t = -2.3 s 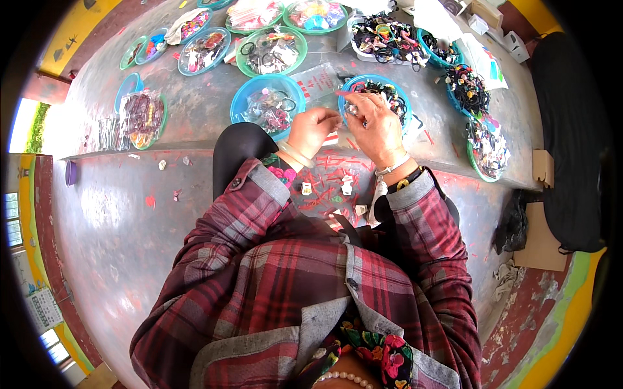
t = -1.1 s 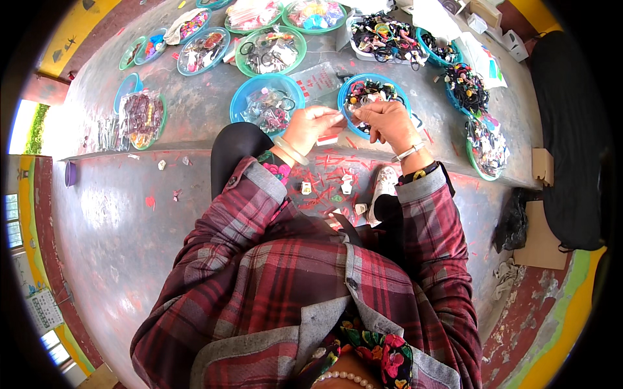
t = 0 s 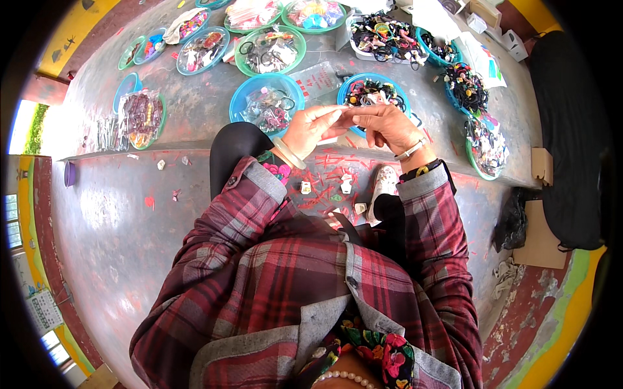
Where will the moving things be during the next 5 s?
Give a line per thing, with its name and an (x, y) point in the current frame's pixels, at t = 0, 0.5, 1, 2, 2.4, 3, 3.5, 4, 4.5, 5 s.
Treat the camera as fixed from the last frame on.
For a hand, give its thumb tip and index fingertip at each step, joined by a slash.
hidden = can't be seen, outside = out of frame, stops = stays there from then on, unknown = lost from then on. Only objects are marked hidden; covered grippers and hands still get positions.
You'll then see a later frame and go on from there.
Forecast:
small clear plastic bag with red strip: (344, 119) (343, 121) (344, 130) (330, 114) (317, 75) (318, 90) (322, 90) (332, 95) (342, 91) (326, 80)
beige hair tie with white charm: hidden hidden hidden hidden hidden hidden (379, 77) (393, 65) (372, 67) (376, 69)
left hand: (335, 113)/(346, 109) (343, 127)/(344, 108) (339, 134)/(349, 124) (330, 108)/(334, 107) (311, 75)/(316, 73) (315, 88)/(317, 88) (318, 92)/(320, 92) (328, 94)/(336, 96) (329, 91)/(340, 93) (311, 81)/(322, 78)
right hand: (358, 117)/(349, 117) (356, 127)/(345, 121) (355, 128)/(347, 124) (342, 131)/(336, 115) (405, 80)/(403, 76) (384, 90)/(392, 97) (388, 79)/(386, 80) (405, 66)/(396, 65) (387, 67)/(373, 67) (389, 76)/(387, 77)

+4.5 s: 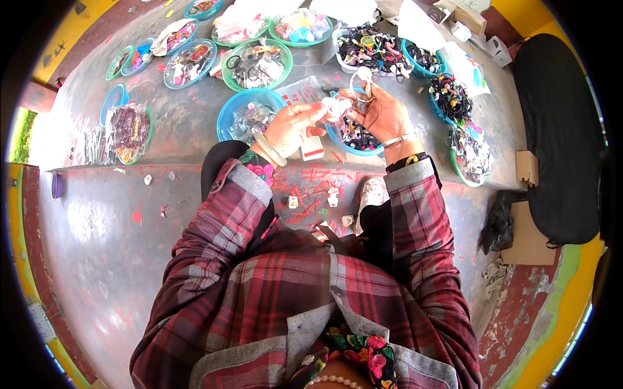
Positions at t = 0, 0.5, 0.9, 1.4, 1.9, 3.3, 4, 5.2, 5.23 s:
small clear plastic bag with red strip: (331, 110) (316, 99) (319, 99) (347, 109) (336, 111) (334, 128) (334, 132) (332, 125) (332, 125)
beige hair tie with white charm: (361, 85) (365, 86) (374, 84) (377, 96) (367, 93) (346, 119) (340, 124) (333, 123) (333, 123)
left hand: (319, 110)/(330, 112) (301, 100)/(312, 97) (304, 101)/(315, 99) (342, 100)/(347, 101) (328, 106)/(333, 111) (331, 121)/(337, 122) (330, 120)/(338, 126) (326, 110)/(336, 114) (327, 110)/(337, 115)
right hand: (375, 85)/(362, 85) (377, 93)/(375, 94) (388, 88)/(386, 89) (392, 91)/(388, 82) (384, 88)/(380, 78) (347, 117)/(344, 112) (345, 119)/(346, 116) (349, 115)/(347, 108) (348, 116)/(346, 109)

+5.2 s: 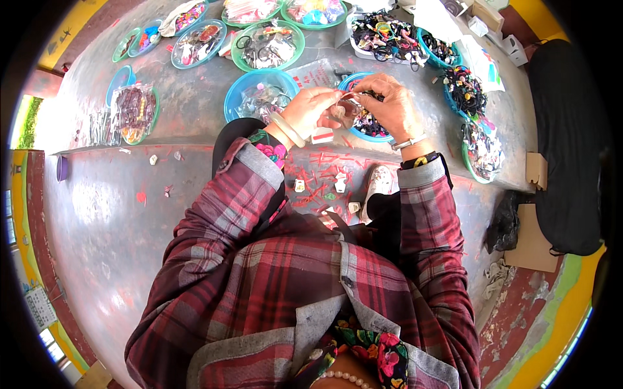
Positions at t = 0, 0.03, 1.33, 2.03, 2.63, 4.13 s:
right hand: (360, 99)/(359, 91) (360, 99)/(358, 92) (348, 119)/(340, 105) (357, 103)/(354, 89) (353, 104)/(350, 97) (344, 111)/(341, 103)

